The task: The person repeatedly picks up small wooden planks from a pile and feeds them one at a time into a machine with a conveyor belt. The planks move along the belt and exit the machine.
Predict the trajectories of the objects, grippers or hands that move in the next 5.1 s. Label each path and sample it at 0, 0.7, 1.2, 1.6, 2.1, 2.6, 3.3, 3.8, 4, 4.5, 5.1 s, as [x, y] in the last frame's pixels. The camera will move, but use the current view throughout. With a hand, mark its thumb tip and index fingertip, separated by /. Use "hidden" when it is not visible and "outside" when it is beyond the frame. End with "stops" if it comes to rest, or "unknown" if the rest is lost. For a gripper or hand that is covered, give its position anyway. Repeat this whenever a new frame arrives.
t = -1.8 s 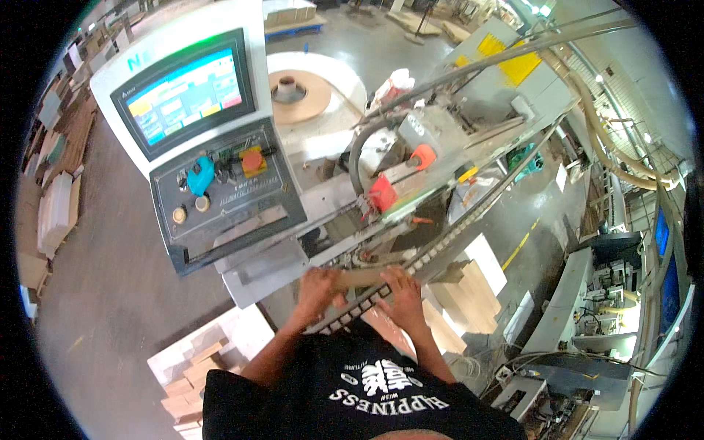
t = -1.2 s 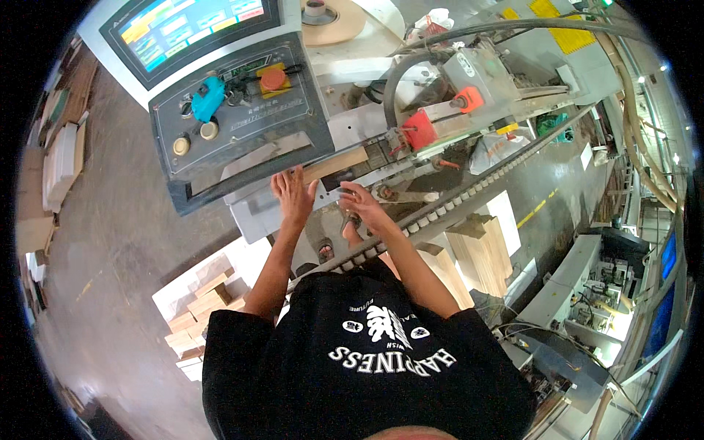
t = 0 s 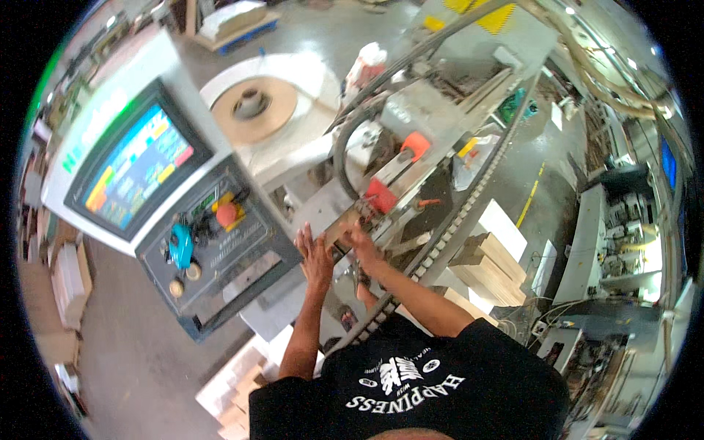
small wooden plank: hidden [460, 302] [445, 289] [373, 289] [315, 263] [319, 245] [332, 235] [349, 216] hidden hidden hidden
small wooden plank: hidden hidden hidden hidden hidden hidden hidden hidden [457, 286] [455, 289] [351, 264]
left hand: [329, 247]/[324, 235] [323, 284]/[316, 275] [386, 293]/[380, 276] [365, 299]/[358, 281] [304, 282]/[286, 271] [285, 289]/[263, 279] [316, 262]/[306, 242] [339, 232]/[323, 216] [331, 251]/[322, 239] [393, 290]/[392, 273] [331, 288]/[323, 274]
right hand: [348, 231]/[341, 226] [446, 316]/[459, 287] [445, 304]/[449, 284] [387, 297]/[383, 276] [339, 282]/[336, 263] [323, 267]/[318, 248] [348, 238]/[348, 222] [396, 286]/[393, 269] [443, 304]/[452, 274] [454, 303]/[461, 284] [377, 279]/[380, 259]

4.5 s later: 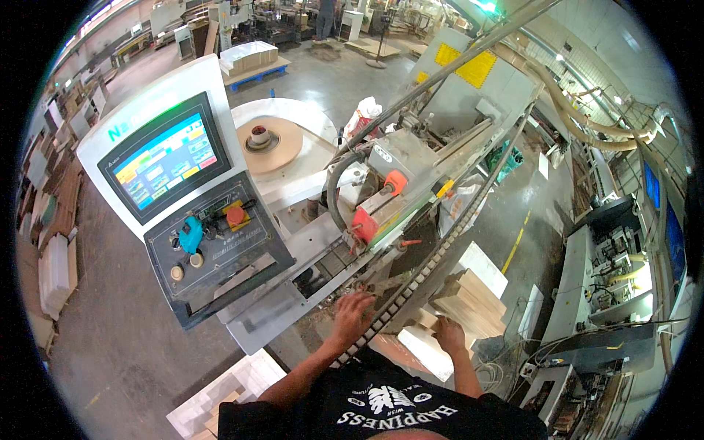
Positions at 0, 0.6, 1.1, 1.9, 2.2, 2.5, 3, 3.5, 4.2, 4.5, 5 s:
small wooden plank: [433, 322] [334, 292] [304, 276] [312, 270] [319, 258] [336, 249] hidden hidden hidden hidden hidden
left hand: [372, 315]/[372, 299] [314, 314]/[308, 300] [294, 296]/[274, 283] [293, 300]/[269, 285] [313, 272]/[291, 253] [315, 265]/[294, 247] [307, 313]/[286, 297] [311, 310]/[288, 293] [310, 316]/[289, 298] [323, 315]/[299, 298] [328, 319]/[309, 303]
right hand: [433, 335]/[440, 317] [358, 305]/[360, 287] [310, 284]/[312, 278] [320, 269]/[319, 264] [320, 272]/[325, 261] [337, 310]/[337, 298] [401, 439]/[389, 433] [405, 418]/[390, 407] [427, 411]/[420, 397] [452, 402]/[447, 395] [461, 438]/[455, 417]

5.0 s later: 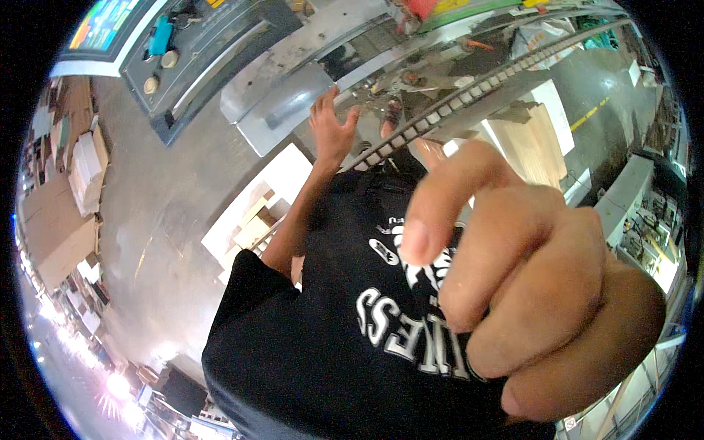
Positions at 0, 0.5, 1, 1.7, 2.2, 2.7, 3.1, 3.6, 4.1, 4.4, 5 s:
small wooden plank: hidden hidden hidden [489, 160] [464, 131] [336, 76] [327, 59] [346, 53] [366, 37] [372, 31] hidden
left hand: [356, 109]/[333, 88] [348, 105]/[327, 88] [334, 104]/[311, 88] [341, 104]/[321, 87] [433, 138]/[446, 104] [329, 90]/[318, 76] [313, 86]/[290, 71] [310, 91]/[320, 72] [358, 54]/[365, 33] [365, 49]/[356, 38] [381, 102]/[376, 85]
right hand: [480, 412]/[493, 368] outside/[406, 412] [399, 405]/[391, 341] [479, 176]/[495, 149] [473, 143]/[477, 124] [365, 95]/[368, 80] [325, 71]/[323, 57] [342, 64]/[341, 54] [367, 48]/[365, 41] [417, 110]/[423, 91] [492, 170]/[500, 156]

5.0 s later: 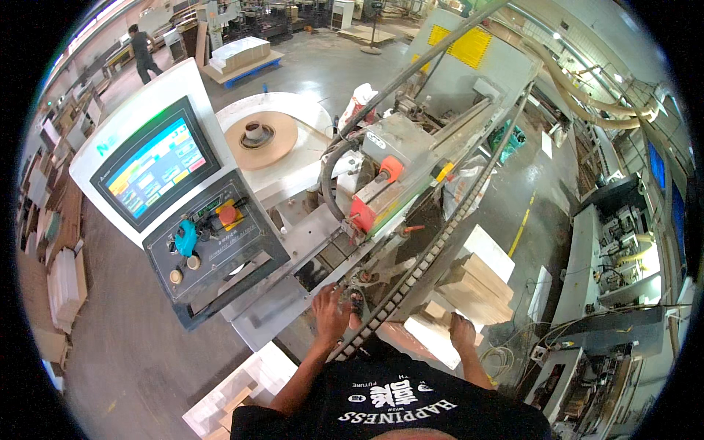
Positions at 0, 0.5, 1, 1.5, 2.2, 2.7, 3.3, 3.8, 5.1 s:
small wooden plank: [449, 318] [378, 298] [309, 276] [300, 275] [321, 257] [339, 238] hidden hidden hidden
small wooden plank: hidden hidden hidden hidden hidden hidden [442, 321] [376, 302] [310, 267]
left hand: [349, 303]/[343, 290] [360, 312]/[358, 295] [300, 291]/[282, 277] [276, 308]/[250, 297] [310, 277]/[289, 258] [316, 254]/[302, 239] [358, 314]/[352, 297] [363, 316]/[362, 297] [286, 307]/[288, 295]
right hand: [451, 327]/[454, 313] [387, 312]/[391, 286] [325, 291]/[325, 279] [308, 279]/[303, 270] [330, 258]/[330, 251] [387, 300]/[393, 288] [446, 335]/[449, 316] [394, 310]/[395, 290] [313, 276]/[312, 266]

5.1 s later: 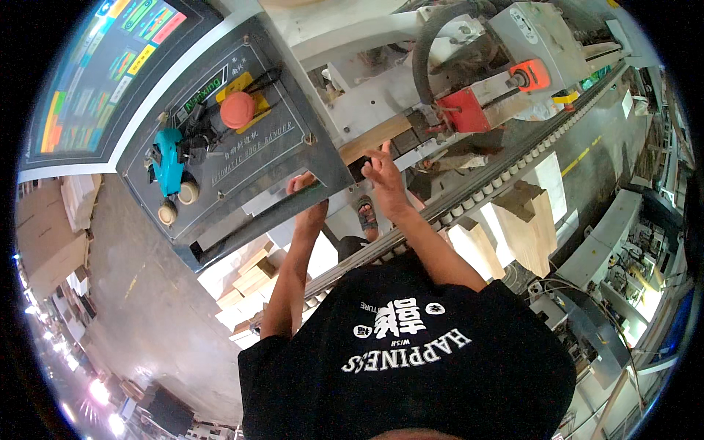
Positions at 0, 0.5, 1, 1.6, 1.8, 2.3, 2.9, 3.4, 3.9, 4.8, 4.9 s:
small wooden plank: [361, 145] [397, 123] hidden hidden hidden hidden hidden hidden hidden hidden hidden
small wooden plank: hidden hidden [483, 247] [482, 227] [445, 223] [353, 155] [357, 145] [372, 138] [400, 121] hidden hidden
left hand: [320, 186]/[325, 173] [377, 149]/[388, 130] [359, 162]/[361, 153] [419, 229]/[424, 213] [434, 228]/[445, 207] [338, 178]/[327, 161] [310, 190]/[311, 178] [326, 181]/[333, 165] [380, 145]/[386, 130] [382, 189]/[383, 183] [406, 198]/[408, 190]
right hand: [367, 168]/[366, 147] [393, 164]/[390, 147] [469, 245]/[488, 222] [485, 245]/[496, 229] [453, 233]/[456, 212] [396, 209]/[401, 182] [352, 174]/[348, 153] [380, 155]/[376, 142] [399, 153]/[398, 144] [476, 244]/[488, 231] [483, 243]/[494, 232]

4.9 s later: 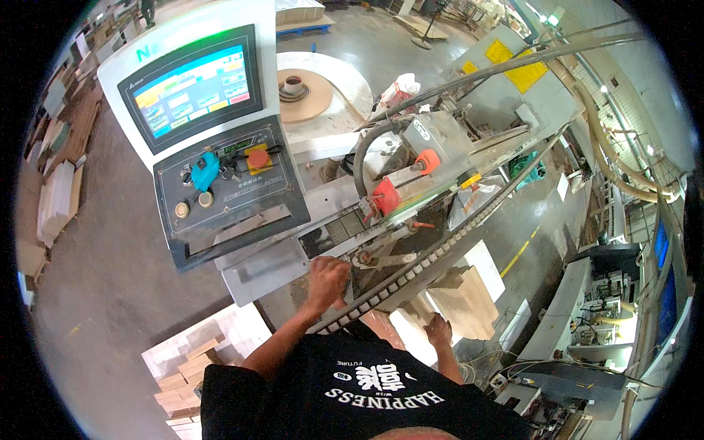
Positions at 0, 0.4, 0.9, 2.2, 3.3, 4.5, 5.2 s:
small wooden plank: [427, 315] [386, 298] [315, 251] [308, 234] [302, 242] [308, 237] [335, 221]
left hand: [347, 274]/[348, 267] [380, 305]/[387, 283] [301, 265]/[294, 249] [281, 266]/[282, 249] [283, 266]/[274, 253] [275, 263]/[279, 252] [316, 244]/[323, 229]
right hand: [424, 327]/[433, 315] [391, 307]/[394, 288] [353, 299]/[361, 277] [301, 256]/[304, 240] [313, 243]/[319, 238] [307, 251]/[310, 240] [341, 232]/[344, 223]

